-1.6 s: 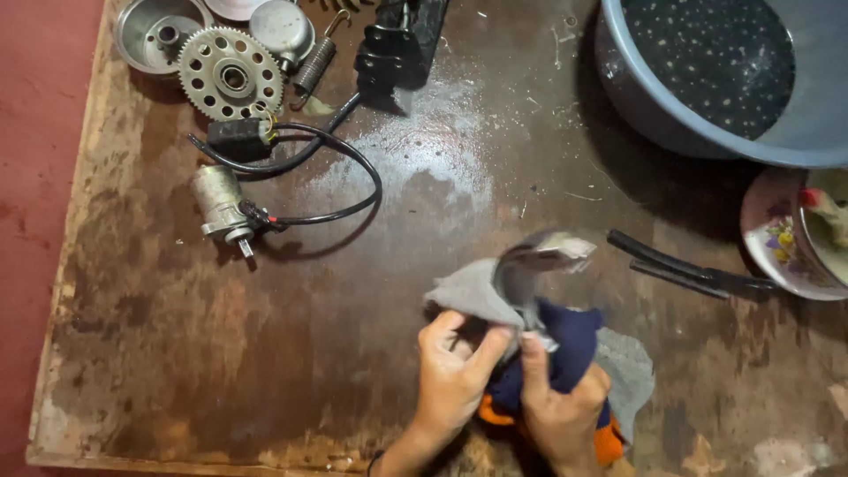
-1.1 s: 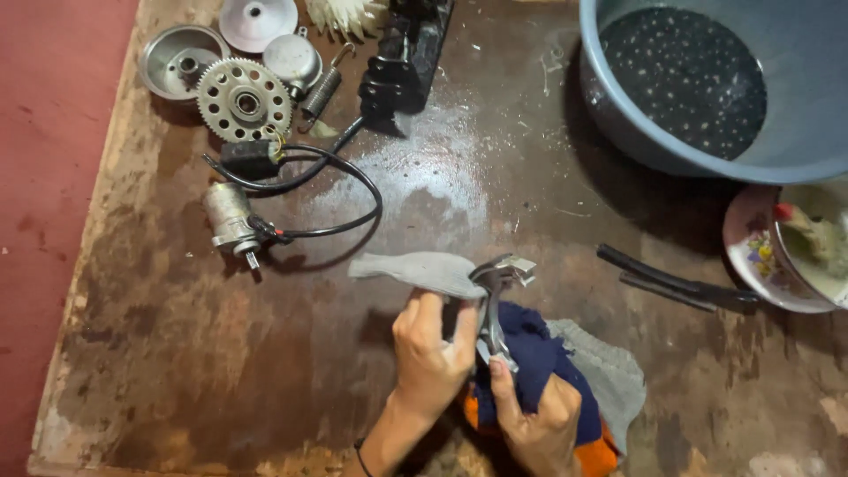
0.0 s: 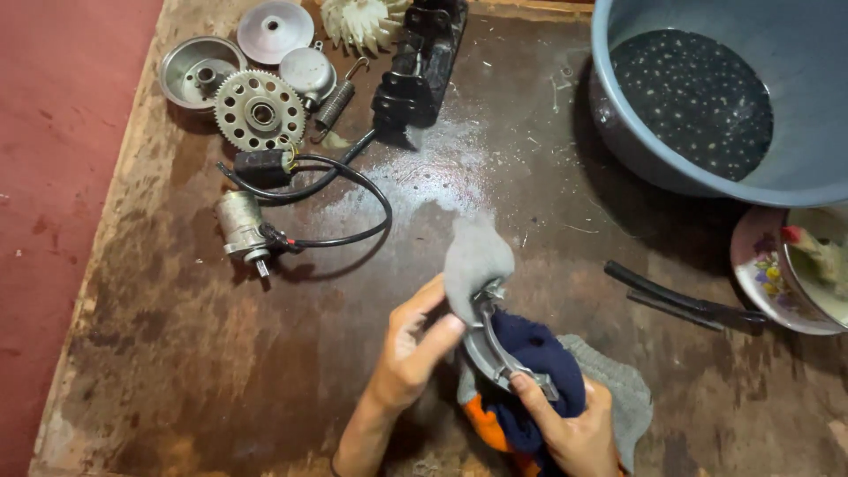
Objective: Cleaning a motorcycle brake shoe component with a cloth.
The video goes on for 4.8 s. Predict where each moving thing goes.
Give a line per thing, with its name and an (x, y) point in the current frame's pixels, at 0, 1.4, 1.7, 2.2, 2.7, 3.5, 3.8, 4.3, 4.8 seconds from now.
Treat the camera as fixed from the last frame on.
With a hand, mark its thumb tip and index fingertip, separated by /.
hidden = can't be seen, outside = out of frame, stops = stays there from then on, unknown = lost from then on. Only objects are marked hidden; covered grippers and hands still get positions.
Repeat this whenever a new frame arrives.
curved metal brake shoe: (488, 347) (539, 383) (524, 387) (520, 421) (569, 361) (476, 378) (494, 372) (523, 362) (570, 361)
grey, navy and orange cloth: (530, 355) (507, 354) (540, 361) (551, 380) (513, 374) (542, 370) (533, 378) (553, 383) (520, 400)
left hand: (458, 322)/(478, 279) (408, 310)/(445, 348) (492, 359)/(515, 336) (518, 351)/(510, 333) (397, 307)/(440, 299) (506, 371)/(513, 346) (484, 344)/(511, 336) (504, 343)/(518, 329) (477, 370)/(473, 362)
right hand: (520, 382)/(518, 359) (556, 386)/(544, 364) (521, 420)/(527, 388) (534, 404)/(517, 388) (554, 388)/(558, 366) (506, 407)/(524, 385) (480, 419)/(510, 403) (501, 390)/(518, 363) (578, 380)/(570, 358)

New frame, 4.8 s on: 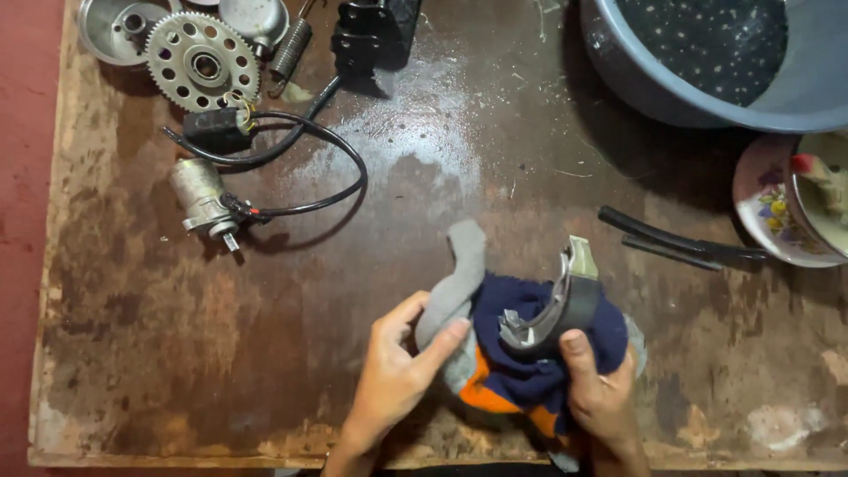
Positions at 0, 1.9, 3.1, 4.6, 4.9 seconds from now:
curved metal brake shoe: (562, 311) (596, 354) (581, 320) (510, 279) (490, 317)
grey, navy and orange cloth: (510, 355) (602, 328) (571, 319) (539, 317) (587, 341)
left hand: (463, 328)/(460, 319) (516, 312)/(544, 270) (523, 331)/(557, 290) (482, 283)/(486, 252) (465, 278)/(492, 265)
right hand: (571, 330)/(561, 307) (579, 471)/(613, 434) (547, 341)/(559, 324) (550, 340)/(563, 321) (668, 350)/(665, 312)

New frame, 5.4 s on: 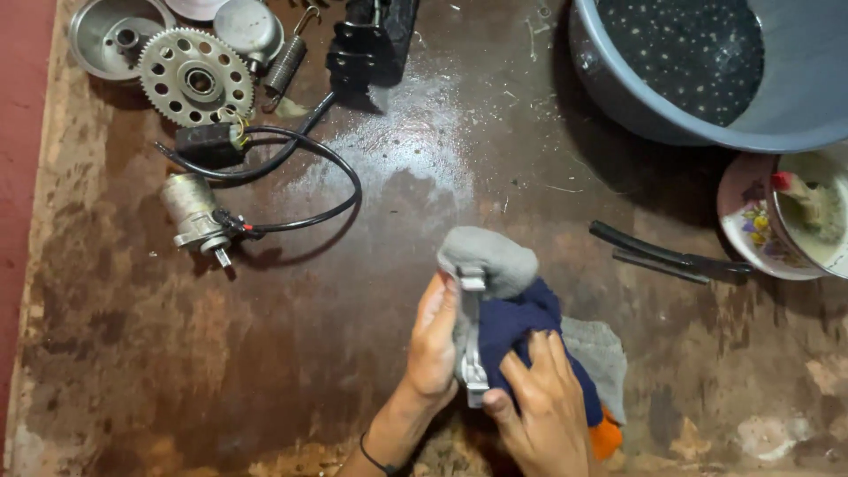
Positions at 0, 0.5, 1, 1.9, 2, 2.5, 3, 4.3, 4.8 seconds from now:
curved metal brake shoe: (473, 338) (486, 345) (505, 314) (567, 265) (569, 271) (525, 282) (527, 288) hidden (475, 326)
grey, navy and orange cloth: (523, 325) (520, 321) (534, 321) (547, 338) (547, 345) (544, 363) (540, 339) hidden (543, 351)
left hand: (452, 279)/(483, 256) (460, 303)/(476, 270) (480, 302)/(494, 254) (515, 382)/(533, 345) (485, 374)/(520, 353) (506, 315)/(505, 268) (496, 305)/(498, 298) unknown
right hand: (489, 384)/(502, 353) (532, 389)/(499, 328) (486, 391)/(500, 315) (572, 345)/(548, 309) (573, 353)/(552, 308) (544, 350)/(517, 314) (532, 343)/(518, 316) unknown

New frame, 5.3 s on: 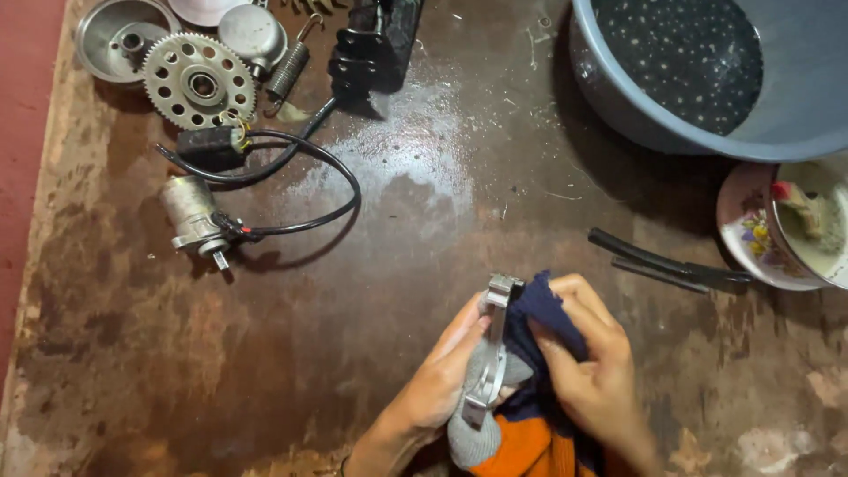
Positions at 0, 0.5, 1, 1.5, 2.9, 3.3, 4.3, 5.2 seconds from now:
curved metal brake shoe: (490, 347) (491, 320) (499, 338) (496, 327) (479, 302) (501, 323) (560, 306) (447, 262)
grey, navy and orange cloth: (527, 391) (536, 370) (529, 383) (523, 389) (502, 371) (507, 394) (522, 396) (506, 360)
left hand: (485, 319)/(511, 293) (481, 307)/(514, 304) (485, 308)/(508, 287) (480, 304)/(504, 289) (464, 296)/(487, 270) (486, 311)/(506, 302) (512, 311)/(540, 289) (431, 283)/(466, 283)
right hand: (538, 329)/(533, 311) (562, 316)/(563, 276) (564, 311)/(555, 285) (530, 337)/(535, 320) (491, 401)/(513, 396) (532, 394)/(533, 370) (553, 432)/(551, 429) (522, 383)/(523, 350)

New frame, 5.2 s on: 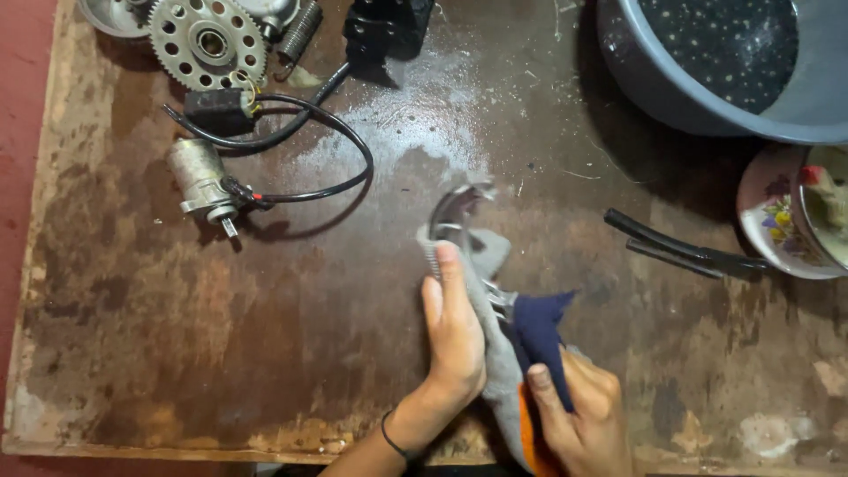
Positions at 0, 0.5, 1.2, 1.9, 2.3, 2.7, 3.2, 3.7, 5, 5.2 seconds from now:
curved metal brake shoe: (458, 238) (461, 251) (536, 254) (577, 281) (567, 274) (575, 305) (584, 301) (581, 299) (487, 294) (499, 302)
grey, navy and orange cloth: (517, 342) (520, 347) (527, 349) (550, 361) (576, 376) (558, 363) (536, 349) (539, 351) (532, 354) (521, 358)
left hand: (441, 260)/(477, 261) (442, 279)/(464, 256) (518, 294)/(487, 264) (549, 325)/(518, 273) (545, 321)/(511, 282) (536, 330)/(509, 302) (538, 337)/(520, 325) (533, 347)/(513, 326) (453, 258)/(504, 258) (464, 256)/(511, 281)
right hand: (533, 366)/(535, 332) (536, 370)/(530, 355) (539, 353)/(534, 330) (578, 349)/(558, 348) (655, 341)/(645, 308) (620, 341)/(621, 313) (577, 381)/(566, 351) (601, 363)/(597, 340) (586, 346)/(565, 329) (544, 337)/(536, 305)

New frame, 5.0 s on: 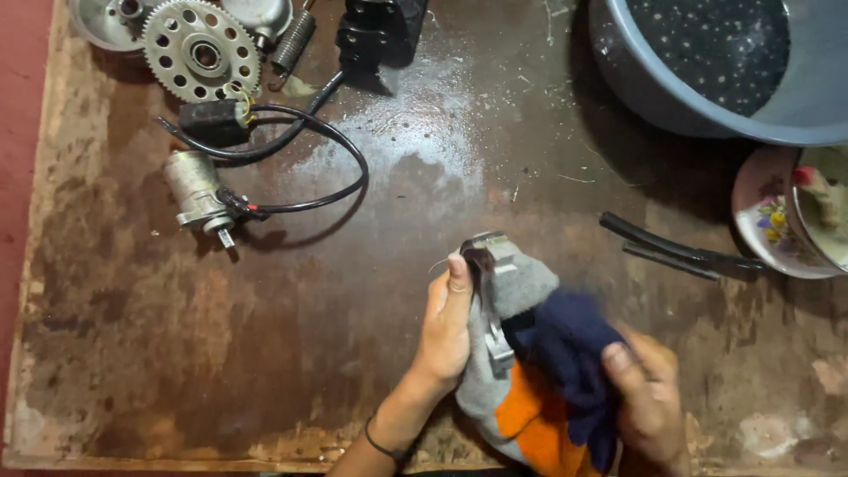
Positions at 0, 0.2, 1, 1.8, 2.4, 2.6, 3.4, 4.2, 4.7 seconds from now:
curved metal brake shoe: (488, 298) (501, 306) (511, 305) (499, 304) (515, 318) (500, 316) (532, 328) (534, 299) (465, 343)
grey, navy and orange cloth: (533, 358) (522, 362) (517, 374) (524, 344) (531, 362) (527, 369) (532, 373) (526, 365) (518, 356)
left hand: (453, 262)/(505, 261) (465, 259)/(512, 284) (491, 272)/(537, 283) (457, 268)/(500, 266) (475, 289)/(517, 280) (464, 265)/(503, 262) (503, 292)/(503, 303) (481, 273)/(484, 234) (434, 240)/(466, 272)
right hand: (588, 350)/(567, 332) (545, 341)/(537, 309) (537, 402)/(515, 380) (507, 381)/(507, 339) (530, 378)/(518, 375) (546, 351)/(541, 351) (567, 300)/(568, 301) (567, 347)/(555, 307) (570, 335)/(545, 333)

